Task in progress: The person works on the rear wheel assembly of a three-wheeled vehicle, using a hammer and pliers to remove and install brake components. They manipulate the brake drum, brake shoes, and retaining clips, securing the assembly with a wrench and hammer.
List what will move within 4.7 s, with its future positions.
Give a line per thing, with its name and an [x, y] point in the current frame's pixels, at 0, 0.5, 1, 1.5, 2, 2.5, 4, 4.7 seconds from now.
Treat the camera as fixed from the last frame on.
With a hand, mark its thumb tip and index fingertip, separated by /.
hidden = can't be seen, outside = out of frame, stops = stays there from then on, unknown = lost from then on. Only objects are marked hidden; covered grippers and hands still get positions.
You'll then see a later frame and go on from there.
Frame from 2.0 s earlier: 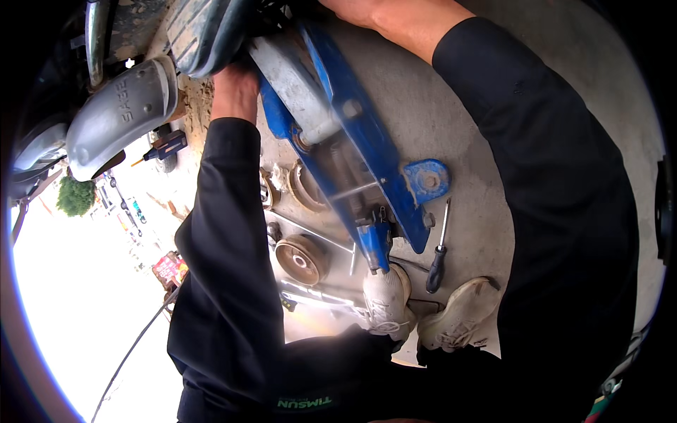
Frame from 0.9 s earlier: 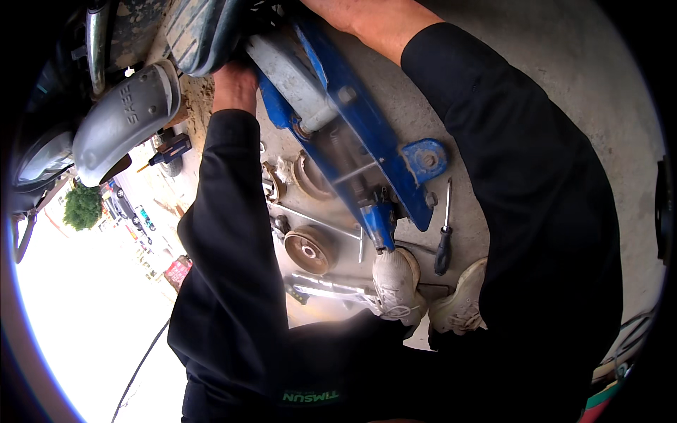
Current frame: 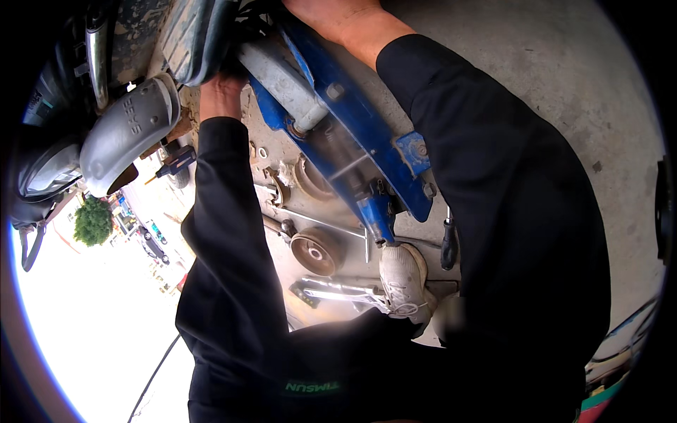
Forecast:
black-handled pliers: hidden hidden hidden hidden [335, 27] hidden hidden [393, 75]
left hand: [215, 26]/[232, 15] [208, 36]/[226, 23] [207, 38]/[226, 24] [218, 35]/[233, 22] [209, 36]/[230, 20] [214, 37]/[228, 24] [222, 37]/[243, 22] [281, 178]/[281, 159]
right hand: outside outside outside outside [363, 55]/[362, 50] [312, 15]/[314, 19] outside [440, 71]/[448, 60]

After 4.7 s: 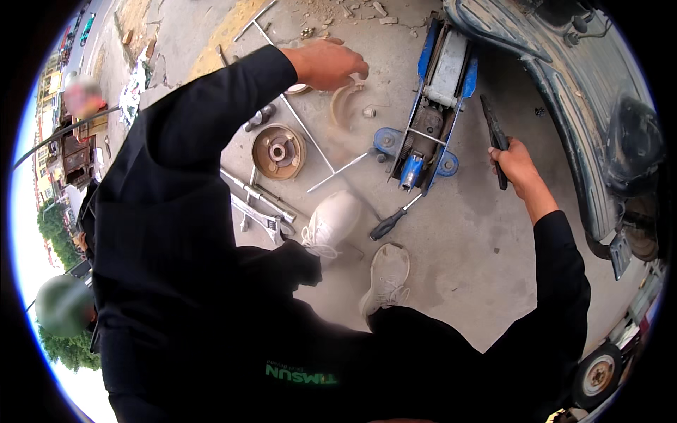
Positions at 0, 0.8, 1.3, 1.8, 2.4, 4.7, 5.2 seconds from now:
black-handled pliers: [495, 137] [481, 190] [485, 198] stops
small red and black box: hidden [183, 203] [209, 169] [199, 181] [214, 208] hidden hidden
left hand: [353, 83]/[361, 73] [185, 135]/[184, 130] [222, 185]/[205, 148] [220, 183]/[214, 163] [177, 263]/[175, 253] outside outside
right hand: [491, 150]/[494, 149] [480, 217]/[495, 198] [508, 262]/[517, 252] [474, 363]/[485, 347] unknown

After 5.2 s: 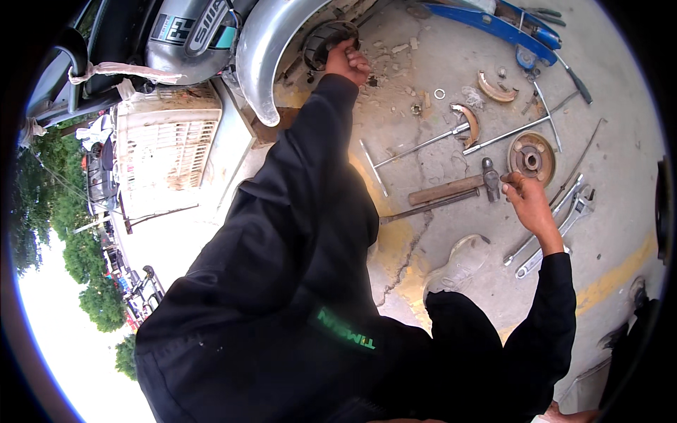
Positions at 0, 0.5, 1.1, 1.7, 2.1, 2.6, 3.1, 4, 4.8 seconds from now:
round brake drum: [531, 160] [531, 160] [513, 158] [532, 162] [530, 157] [527, 160] [432, 178] [412, 170] [413, 161]
left hand: [351, 40]/[345, 52] [343, 53]/[343, 54] [336, 63]/[330, 67] [383, 61]/[386, 77] [411, 219]/[406, 208] [459, 188]/[459, 160] [412, 178]/[424, 155] [390, 163]/[402, 149] [394, 148]/[407, 132]
right hand: [508, 184]/[507, 179] [492, 148]/[489, 142] [507, 151]/[507, 142] [546, 143]/[556, 143] [546, 161]/[553, 155] [545, 173]/[555, 154] [450, 198]/[467, 171] [435, 198]/[445, 172] [434, 173]/[445, 146]

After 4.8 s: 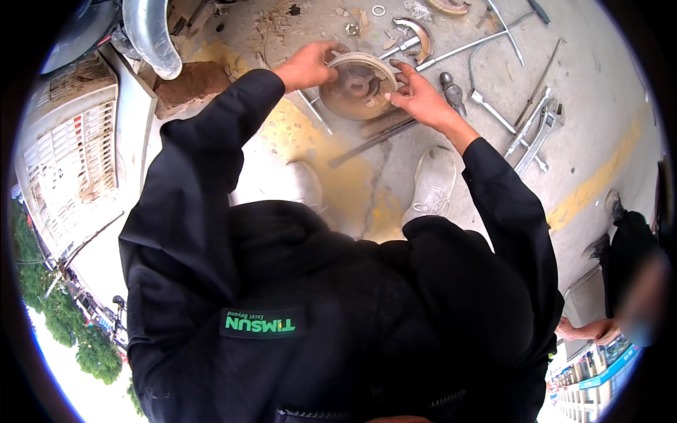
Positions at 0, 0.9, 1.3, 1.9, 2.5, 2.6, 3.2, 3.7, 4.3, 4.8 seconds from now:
round brake drum: [358, 86] [383, 52] [424, 61] [285, 11] [293, 23] [294, 23] outside outside outside outside
left hand: [331, 75]/[344, 56] [357, 15]/[358, 24] [387, 22]/[375, 29] [269, 12]/[288, 3] [294, 52]/[277, 28] [295, 55]/[276, 30] outside [244, 5]/outside [239, 31]/[197, 13] [259, 10]/[284, 7]
right hand: [386, 94]/[392, 64] [463, 37]/[389, 33] [517, 31]/[440, 26] [299, 39]/outside [320, 40]/[335, 31] [319, 42]/[334, 33] outside outside [245, 10]/outside outside

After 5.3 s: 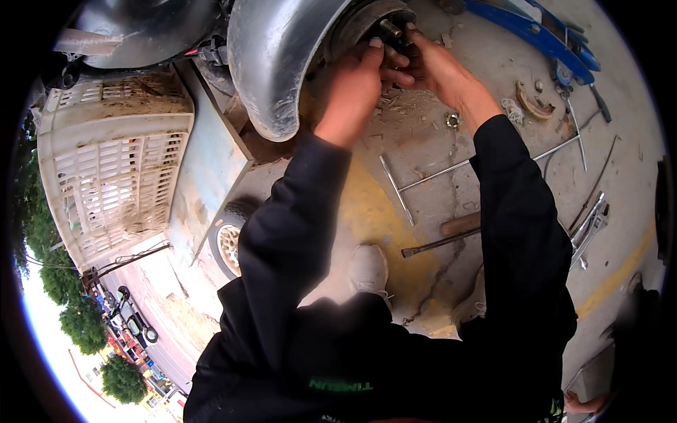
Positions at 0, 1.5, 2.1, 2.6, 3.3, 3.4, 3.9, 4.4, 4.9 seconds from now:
round brake drum: [372, 32] [364, 39] [372, 46] stops
small metal key pin: hidden hidden hidden [547, 144] [489, 119] [495, 116] [392, 46] stops
left hand: [376, 40]/[398, 57] [362, 48]/[371, 56] [352, 52]/[373, 67] [398, 202]/[389, 193] [373, 154]/[359, 138] [372, 155]/[358, 137] [371, 166]/[362, 141] stops
right hand: [410, 24]/[390, 48] [403, 41]/[397, 45] [489, 26]/[483, 31] [546, 147]/[546, 140] [487, 123]/[494, 125] [499, 111]/[500, 114] [400, 51]/[399, 49] [390, 52]/[400, 52] [391, 52]/[398, 51]

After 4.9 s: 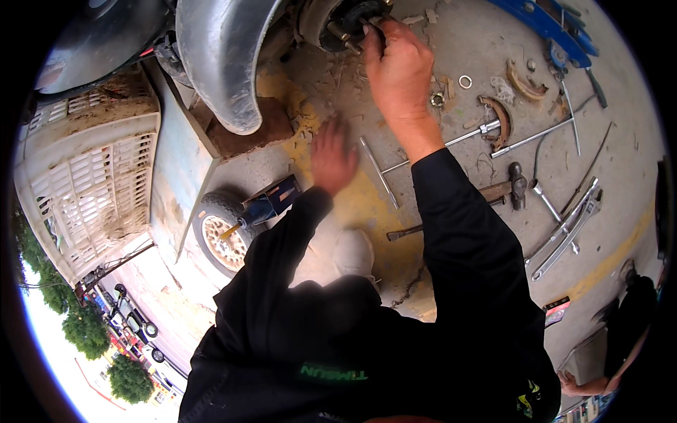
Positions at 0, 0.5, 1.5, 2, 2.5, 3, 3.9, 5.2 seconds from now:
ball-peen hammer with wooden handle: [499, 190] [499, 190] [499, 190] [506, 214] [427, 130] [404, 102] [394, 100] [389, 85]
left hand: [353, 147]/[345, 122] [353, 148]/[344, 123] [350, 146]/[341, 123] [366, 153]/[354, 125] [357, 161]/[348, 137] [360, 171]/[353, 147] [360, 171]/[348, 150] [362, 171]/[359, 143]
right hand: [369, 30]/[377, 28] [365, 26]/[372, 24] [477, 194]/[488, 212] [494, 195]/[514, 207] [435, 105]/[415, 118] [403, 76]/[380, 93] [398, 70]/[370, 87] [377, 68]/[368, 80]

